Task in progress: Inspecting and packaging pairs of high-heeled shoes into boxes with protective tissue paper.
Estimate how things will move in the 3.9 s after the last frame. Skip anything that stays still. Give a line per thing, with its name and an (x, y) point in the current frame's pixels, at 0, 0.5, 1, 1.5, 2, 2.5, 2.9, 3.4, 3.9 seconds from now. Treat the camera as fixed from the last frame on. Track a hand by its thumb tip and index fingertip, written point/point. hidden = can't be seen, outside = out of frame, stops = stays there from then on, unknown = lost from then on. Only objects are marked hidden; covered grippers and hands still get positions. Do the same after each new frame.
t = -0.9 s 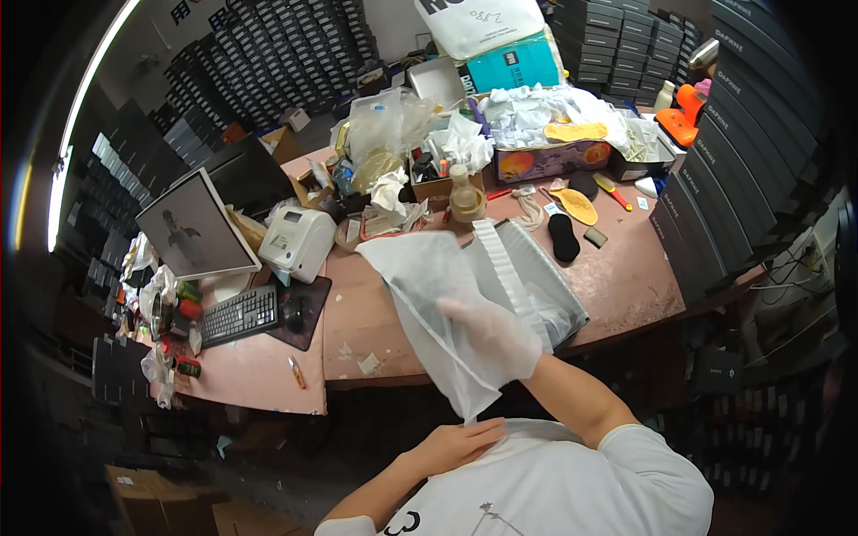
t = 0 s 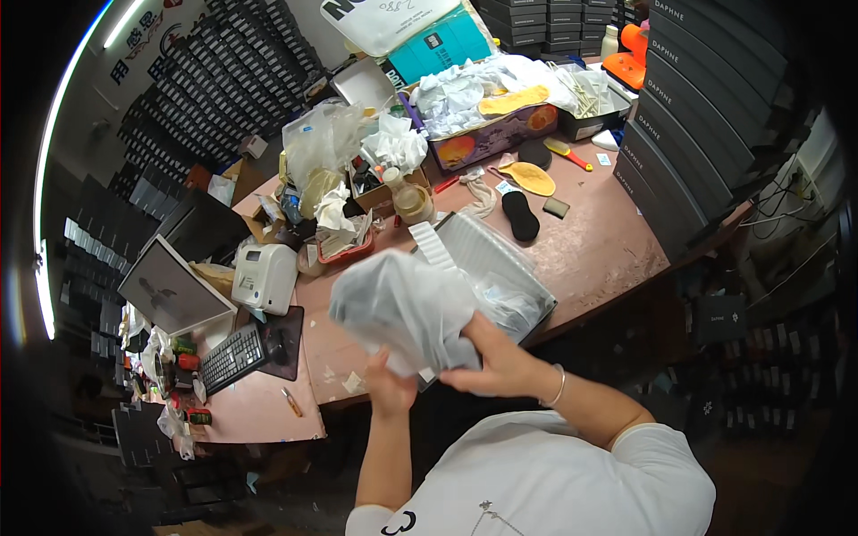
shoe in white translucent dust bag: (402, 311) (450, 291) (433, 294) (427, 310) (404, 309) hidden hidden hidden hidden
white ribbed protective sheet: (440, 252) (497, 262) (490, 271) (477, 298) (442, 294) (410, 327) (450, 314) (435, 311) (431, 306)
dark gray shoebox lid: hidden (373, 350) (373, 350) (373, 350) (373, 350) (373, 350) (373, 350) (369, 349) (334, 331)
left hand: (384, 339)/(384, 305) (475, 290)/(444, 290) (470, 288)/(434, 283) (454, 323)/(432, 306) (419, 356)/(396, 336) (444, 366)/(411, 353) (423, 340)/(432, 339) (401, 378)/(391, 368) (332, 388)/(334, 370)
right hand: (449, 375)/(440, 313) (520, 265)/(523, 257) (512, 229)/(516, 238) (519, 194)/(509, 207) (470, 301)/(466, 264) (397, 317)/(387, 297) (406, 292)/(409, 288) (409, 334)/(409, 325) (415, 348)/(408, 333)

